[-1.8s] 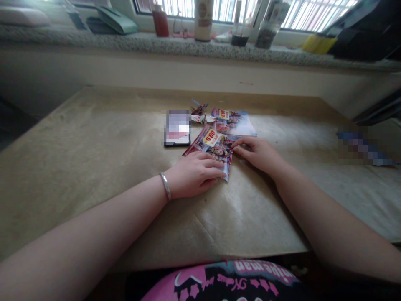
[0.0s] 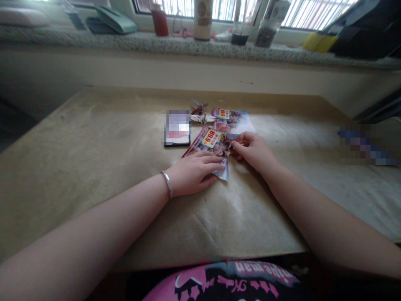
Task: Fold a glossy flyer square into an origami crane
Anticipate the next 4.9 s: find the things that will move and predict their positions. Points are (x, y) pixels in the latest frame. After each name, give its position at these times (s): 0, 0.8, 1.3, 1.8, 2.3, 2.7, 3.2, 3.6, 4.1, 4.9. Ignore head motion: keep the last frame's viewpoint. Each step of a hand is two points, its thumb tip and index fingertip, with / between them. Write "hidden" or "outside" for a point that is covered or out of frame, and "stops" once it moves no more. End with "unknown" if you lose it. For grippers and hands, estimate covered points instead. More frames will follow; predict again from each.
creased glossy flyer square: (214, 148) (215, 149) (216, 148) (219, 154) (218, 157) (215, 156) (213, 152) (213, 154) (213, 153) (214, 150)
left hand: (216, 178)/(225, 169) (215, 175)/(224, 168) (214, 174)/(225, 174) (216, 177)/(226, 149) (220, 183)/(221, 138) (220, 172)/(215, 128) (217, 167)/(210, 124) (219, 172)/(211, 121) (215, 163)/(214, 126) (215, 159)/(215, 148)
right hand: (228, 144)/(236, 146) (227, 154)/(233, 149) (227, 153)/(231, 148) (225, 154)/(231, 155) (224, 164)/(229, 161) (224, 156)/(224, 156) (225, 154)/(224, 152) (227, 156)/(225, 155) (227, 157)/(224, 153) (224, 156)/(221, 156)

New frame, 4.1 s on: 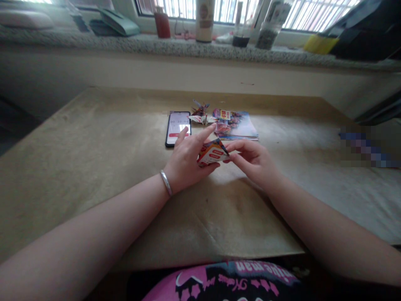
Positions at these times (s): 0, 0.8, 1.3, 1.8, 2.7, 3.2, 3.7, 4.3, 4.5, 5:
left hand: (216, 163)/(215, 127) (216, 159)/(216, 149) (220, 159)/(216, 152) (217, 152)/(215, 151) (218, 154)/(221, 151) (221, 153)/(220, 151) (217, 150)/(218, 149) stops
right hand: (228, 157)/(225, 153) (225, 157)/(222, 156) (224, 154)/(223, 157) (223, 156)/(220, 153) (226, 154)/(226, 155) (229, 152)/(228, 152) (232, 154)/(232, 153) (232, 154)/(235, 155) stops

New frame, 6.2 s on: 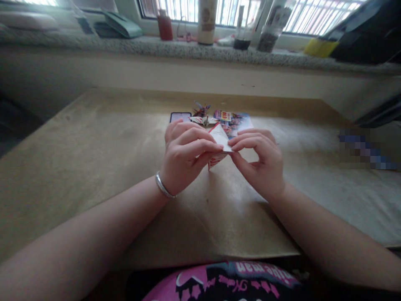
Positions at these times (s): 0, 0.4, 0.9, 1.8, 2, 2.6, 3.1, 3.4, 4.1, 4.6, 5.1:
creased glossy flyer square: (219, 141) (222, 134) (223, 137) (223, 138) (222, 139) (221, 139) (223, 140) (224, 142) (224, 142) (229, 143) (236, 135)
left hand: (222, 152)/(220, 153) (221, 151)/(219, 154) (219, 153)/(217, 156) (221, 156)/(217, 159) (222, 156)/(216, 160) (219, 155)/(213, 159) (221, 155)/(215, 159) (221, 155)/(215, 158) (220, 154)/(215, 157) (212, 148)/(208, 149) (206, 147)/(204, 133)
right hand: (232, 151)/(232, 153) (231, 154)/(229, 154) (227, 157)/(227, 160) (226, 156)/(226, 158) (228, 154)/(229, 156) (235, 148)/(235, 150) (232, 151)/(231, 151) (232, 150)/(233, 152) (240, 150)/(237, 148) (241, 148)/(240, 150) (245, 142)/(247, 146)

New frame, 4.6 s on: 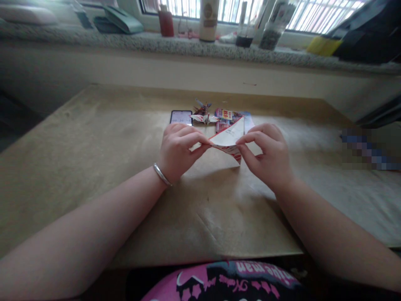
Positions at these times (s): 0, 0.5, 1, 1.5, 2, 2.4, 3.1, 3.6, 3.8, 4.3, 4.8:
creased glossy flyer square: (230, 140) (237, 131) (231, 127) (225, 147) (229, 162) (224, 156) (223, 157) (222, 156) (219, 156) (216, 152) (218, 149)
left hand: (212, 144)/(208, 146) (206, 144)/(204, 130) (208, 139)/(200, 123) (214, 155)/(218, 156) (218, 167)/(223, 174) (207, 161)/(215, 166) (212, 173)/(215, 161) (214, 167)/(222, 168) (209, 161)/(214, 161) (214, 194)/(226, 167) (214, 194)/(223, 164)
right hand: (241, 145)/(240, 147) (246, 139)/(248, 143) (241, 146)/(242, 147) (236, 153)/(236, 151) (238, 158)/(228, 155) (242, 155)/(235, 157) (243, 159)/(235, 158) (237, 161)/(229, 164) (239, 161)/(233, 162) (236, 158)/(231, 159) (234, 152)/(233, 150)

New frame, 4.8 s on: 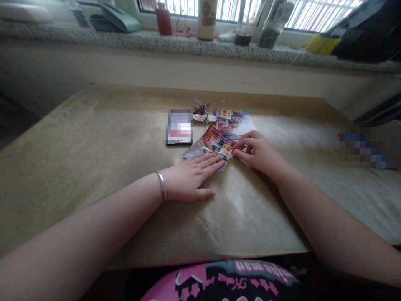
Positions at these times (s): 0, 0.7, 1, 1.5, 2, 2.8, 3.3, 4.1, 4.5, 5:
left hand: (214, 195)/(223, 164) (213, 194)/(225, 171) (214, 194)/(226, 173) (214, 193)/(226, 173) (215, 193)/(228, 174) (216, 178)/(222, 171) (220, 182)/(226, 162) (218, 178)/(223, 161) (218, 177)/(223, 158) (217, 172)/(223, 135)
right hand: (233, 152)/(233, 150) (233, 150)/(234, 150) (232, 152)/(233, 149) (232, 150)/(231, 148) (234, 143)/(238, 141) (236, 142)/(243, 145) (232, 145)/(241, 147) (228, 153)/(232, 154) (229, 153)/(237, 156) (230, 158)/(230, 158)

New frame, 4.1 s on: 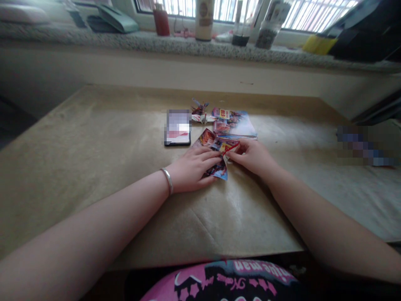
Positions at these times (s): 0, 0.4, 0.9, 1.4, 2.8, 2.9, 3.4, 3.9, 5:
left hand: (217, 178)/(222, 161) (216, 177)/(222, 158) (215, 172)/(221, 136) (217, 167)/(218, 127) (222, 156)/(219, 148) (222, 155)/(219, 149) (217, 152)/(223, 148) (219, 151)/(220, 152) (218, 152)/(214, 153)
right hand: (226, 154)/(230, 154) (227, 154)/(235, 156) (228, 158)/(228, 159) (228, 157)/(229, 159) (225, 152)/(221, 151) (225, 152)/(221, 152) (224, 152)/(223, 150) (227, 153)/(225, 154) (226, 155)/(226, 155)

